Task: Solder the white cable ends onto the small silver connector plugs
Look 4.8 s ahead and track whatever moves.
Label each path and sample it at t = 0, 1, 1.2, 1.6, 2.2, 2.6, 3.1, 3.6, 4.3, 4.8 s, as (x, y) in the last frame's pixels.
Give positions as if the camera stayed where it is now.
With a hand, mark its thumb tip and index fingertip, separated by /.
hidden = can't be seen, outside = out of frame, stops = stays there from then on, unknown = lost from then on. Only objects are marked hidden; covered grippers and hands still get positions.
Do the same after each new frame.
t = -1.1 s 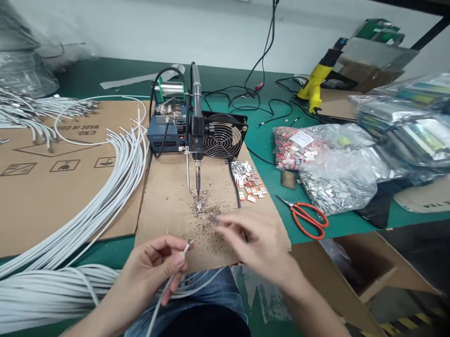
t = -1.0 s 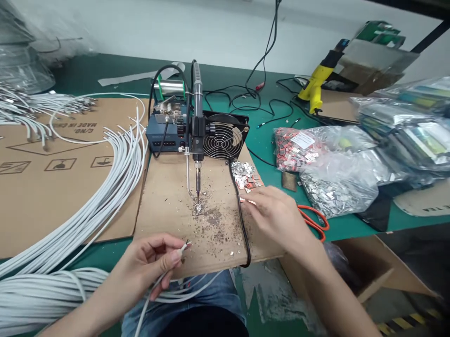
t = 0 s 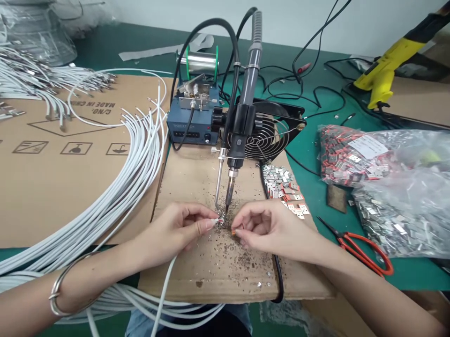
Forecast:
white cable: (165, 286) (174, 277) (175, 276) (175, 277) (175, 280) (173, 280) (173, 280) stops
silver and orange connector plug: (238, 228) (231, 215) (232, 216) (231, 216) stops
right hand: (234, 239)/(233, 235) (226, 221)/(229, 217) (228, 223)/(229, 218) (227, 223)/(228, 218) (225, 226)/(227, 218) (228, 223)/(228, 216) stops

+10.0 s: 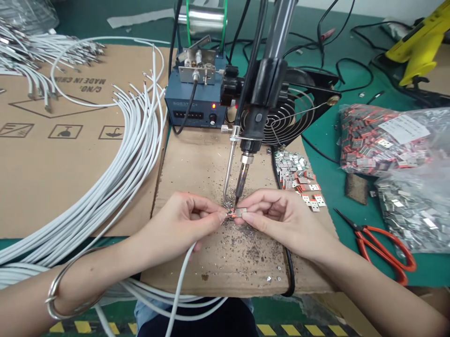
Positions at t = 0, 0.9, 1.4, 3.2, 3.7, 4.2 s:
white cable: (179, 283) (178, 284) (176, 285) (165, 288) hidden hidden
left hand: (226, 219)/(231, 230) (226, 218)/(216, 233) (227, 220)/(219, 235) outside (97, 199)/(106, 202) unknown
right hand: (239, 218)/(237, 214) (238, 218)/(237, 213) (241, 219)/(239, 213) outside/(328, 314) unknown

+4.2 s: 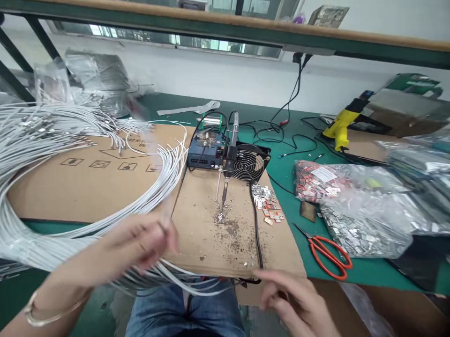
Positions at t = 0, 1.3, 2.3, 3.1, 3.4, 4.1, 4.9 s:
white cable: (166, 215) (231, 273) (233, 277) (230, 264) (218, 284) (231, 273) (225, 280)
left hand: (176, 227)/(173, 254) (236, 276)/(235, 288) (230, 280)/(226, 299) (228, 269)/(231, 277) (226, 261)/(224, 283) (237, 273)/(219, 300) (232, 278)/(216, 300)
right hand: (272, 298)/(254, 274) (240, 260)/(242, 261) (232, 282)/(235, 282) (232, 262)/(238, 276) (247, 246)/(248, 247) (238, 263)/(239, 275) (226, 276)/(232, 285)

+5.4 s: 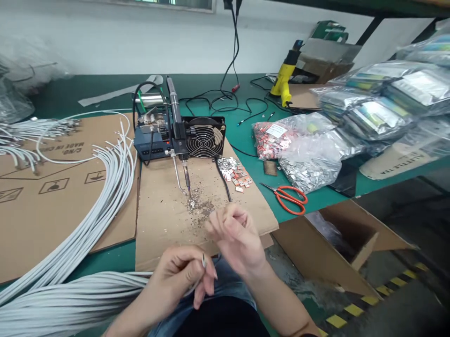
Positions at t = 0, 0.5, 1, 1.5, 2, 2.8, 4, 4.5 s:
white cable: (204, 265) (181, 285) (189, 270) (169, 257) (164, 263) (171, 249) (168, 244) (169, 244)
silver and orange connector plug: hidden hidden hidden hidden (231, 178) (201, 198) (196, 196) (196, 196)
left hand: (208, 265)/(212, 285) (206, 251)/(206, 262) (206, 241)/(203, 252) (185, 214)/(184, 216) (182, 216)/(185, 209) (192, 204)/(192, 208) stops
right hand: (224, 224)/(228, 235) (201, 251)/(208, 251) (208, 232)/(210, 228) (232, 178)/(231, 180) (233, 179)/(234, 182) (199, 202)/(203, 200) (196, 200)/(197, 198) (195, 199)/(198, 198)

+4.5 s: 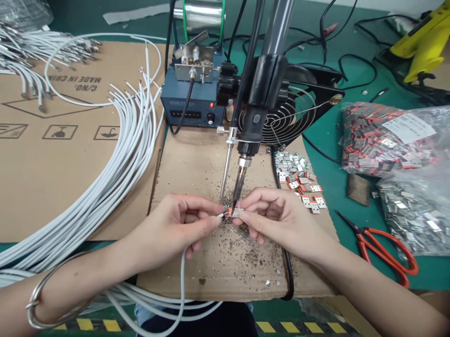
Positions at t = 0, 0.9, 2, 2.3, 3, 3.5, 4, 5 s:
right hand: (234, 219)/(238, 215) (238, 220)/(239, 215) (236, 218)/(235, 211) (237, 216)/(237, 211) (229, 224)/(229, 217) (236, 219)/(233, 213) (237, 218)/(235, 214) (227, 220)/(225, 214)

